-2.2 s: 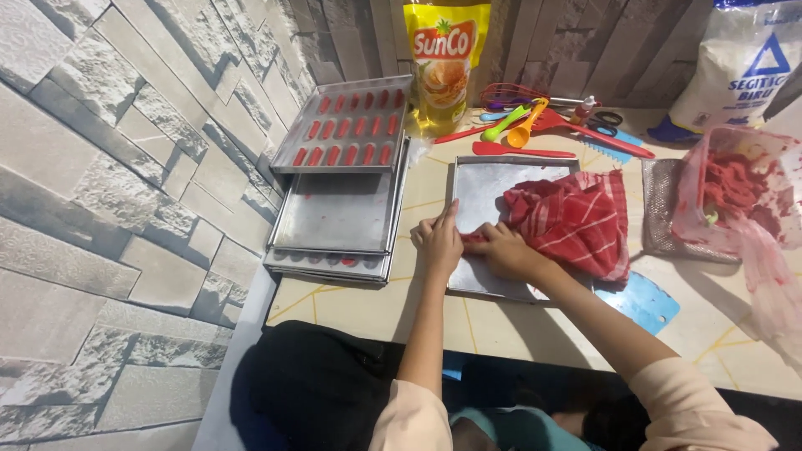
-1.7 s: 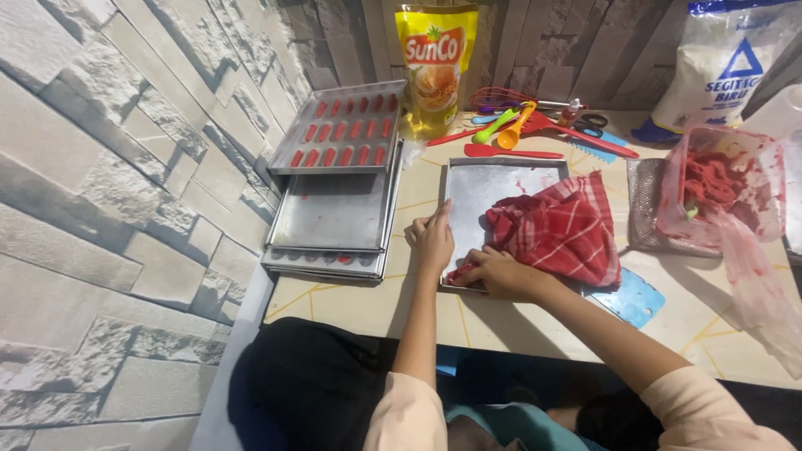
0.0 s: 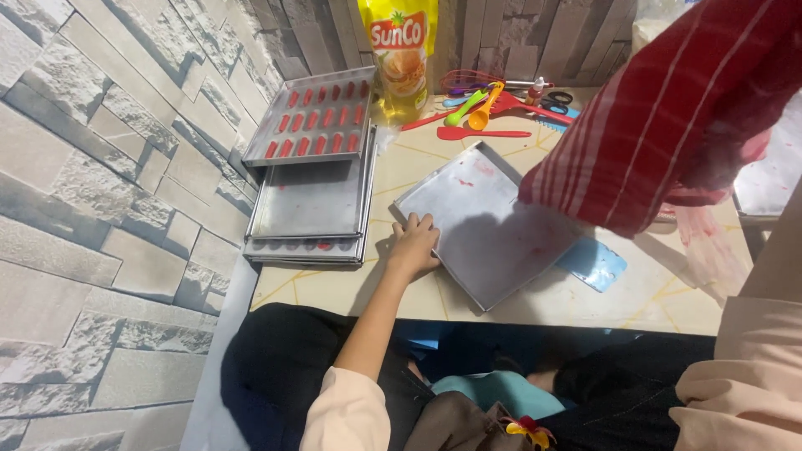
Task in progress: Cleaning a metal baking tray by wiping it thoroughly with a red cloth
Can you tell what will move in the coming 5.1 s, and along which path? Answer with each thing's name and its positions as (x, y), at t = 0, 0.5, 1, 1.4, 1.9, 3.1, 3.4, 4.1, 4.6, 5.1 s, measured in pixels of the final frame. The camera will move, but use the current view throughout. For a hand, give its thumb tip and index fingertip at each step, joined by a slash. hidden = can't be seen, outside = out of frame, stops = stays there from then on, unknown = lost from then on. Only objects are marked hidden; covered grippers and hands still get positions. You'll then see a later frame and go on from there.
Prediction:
metal baking tray: (489, 224) (468, 211) (489, 222) (495, 219) stops
red checkered cloth: hidden hidden (663, 144) (596, 221) (565, 221) stops
left hand: (436, 261)/(434, 246) (437, 241)/(432, 217) (421, 215)/(418, 184) (423, 221)/(421, 198) stops

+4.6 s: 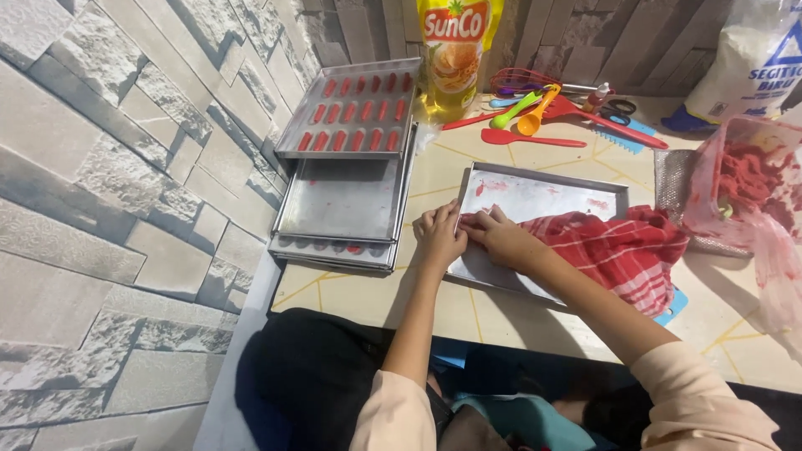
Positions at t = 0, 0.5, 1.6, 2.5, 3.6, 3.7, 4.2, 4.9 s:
right hand: (477, 239)/(461, 231) (480, 202)/(467, 188) (478, 191)/(473, 183) (491, 178)/(494, 178) (489, 185)/(490, 178) (494, 183)/(496, 178) (568, 197)/(553, 185) (641, 244)/(641, 236)

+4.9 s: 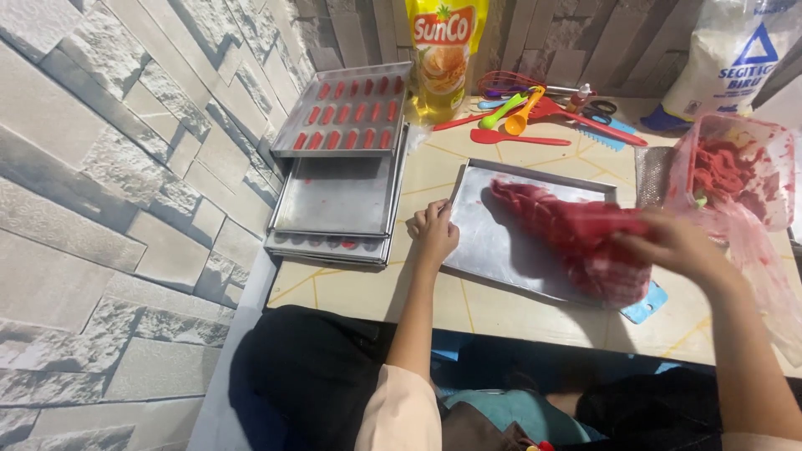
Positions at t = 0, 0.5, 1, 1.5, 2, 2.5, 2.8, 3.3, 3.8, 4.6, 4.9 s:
metal baking tray: (529, 231) (527, 229) (526, 231) (529, 230) (531, 231) (535, 236) (532, 235) (534, 235) (531, 236) (533, 237) (513, 213)
red checkered cloth: (586, 241) (637, 208) (556, 229) (568, 245) (567, 229) (576, 254) (558, 231) (555, 223) (571, 241) (583, 258) (654, 232)
right hand: (623, 237)/(623, 230) (630, 151)/(652, 135) (478, 228)/(476, 221) (485, 244)/(478, 238) (499, 211)/(493, 197) (500, 254)/(486, 246) (479, 208)/(474, 200) (497, 194)/(492, 184) (530, 197)/(525, 194) (558, 210)/(557, 196) (681, 162)/(666, 153)

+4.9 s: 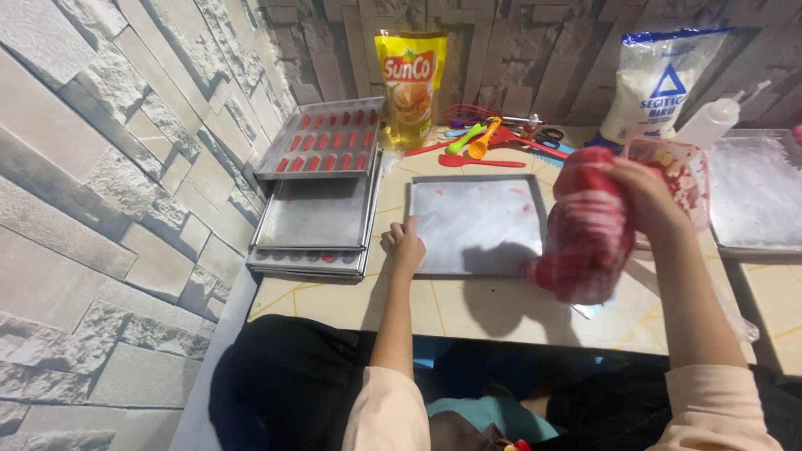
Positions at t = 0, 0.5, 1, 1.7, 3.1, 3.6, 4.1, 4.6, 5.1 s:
metal baking tray: (477, 225) (493, 223) (506, 221) (506, 220) (510, 225) (513, 224) (508, 220) (519, 240) (522, 245)
red checkered cloth: (585, 228) (602, 229) (530, 264) (532, 247) (531, 256) (530, 267) (526, 247) (542, 280) (552, 274)
left hand: (414, 242)/(414, 218) (462, 269)/(469, 269) (432, 243)/(426, 243) (439, 240)/(435, 249) (442, 245)/(439, 254) (443, 244)/(440, 253) (442, 244)/(439, 253) (457, 258)/(445, 249) (463, 242)/(464, 227)
right hand: (598, 168)/(589, 163) (618, 164)/(612, 162) (488, 235)/(485, 224) (466, 223)/(459, 214) (474, 233)/(463, 223) (470, 262)/(456, 261) (470, 230)/(462, 218) (469, 273)/(459, 266) (494, 257)/(482, 250)

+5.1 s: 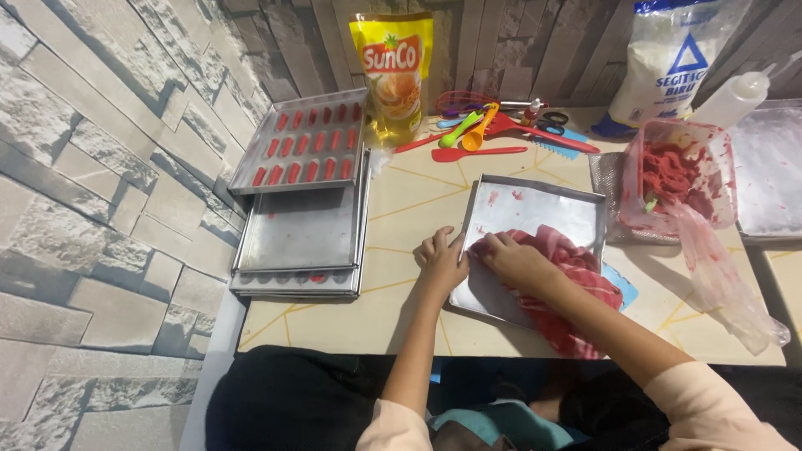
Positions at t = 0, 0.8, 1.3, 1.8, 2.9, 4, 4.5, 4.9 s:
metal baking tray: (529, 254) (525, 254) (518, 246) (496, 227) (521, 246) (534, 254) stops
red checkered cloth: (563, 283) (532, 256) (596, 245) (664, 261) (627, 290) (598, 316) (569, 277) (574, 287)
left hand: (464, 254)/(464, 235) (458, 252)/(459, 234) (447, 249)/(448, 230) (445, 252)/(444, 237) (498, 310)/(488, 291) (473, 289)/(442, 257) (471, 283)/(443, 265) (471, 284)/(444, 266)
right hand: (498, 266)/(485, 258) (495, 200)/(486, 192) (628, 189)/(615, 176) (633, 205)/(651, 201) (586, 244)/(601, 229) (528, 304)/(513, 285) (519, 237)/(521, 224) (523, 261)/(515, 247)

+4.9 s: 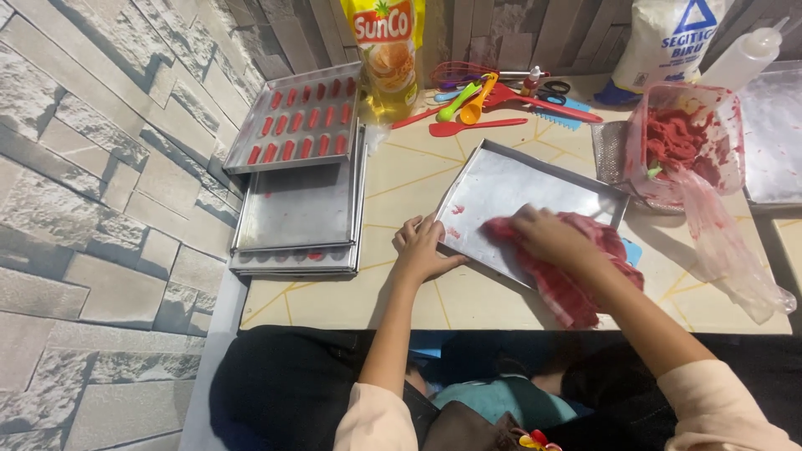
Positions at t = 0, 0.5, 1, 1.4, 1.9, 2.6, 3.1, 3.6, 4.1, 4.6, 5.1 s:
red checkered cloth: (573, 263) (527, 221) (522, 237) (523, 239) (522, 243) (530, 247) (559, 263) (563, 241) (554, 234) (536, 227) (532, 225)
left hand: (467, 261)/(440, 244) (465, 261)/(439, 243) (466, 260)/(440, 217) (461, 261)/(439, 215) (460, 257)/(444, 217) (462, 256)/(435, 237) stops
right hand: (521, 238)/(513, 224) (497, 178)/(497, 164) (471, 216)/(462, 207) (466, 227)/(450, 218) (465, 239)/(445, 230) (480, 242)/(456, 240) (515, 255)/(491, 251) (534, 215)/(522, 205) (516, 196)/(515, 172) (494, 208)/(482, 175) (493, 205)/(497, 178)

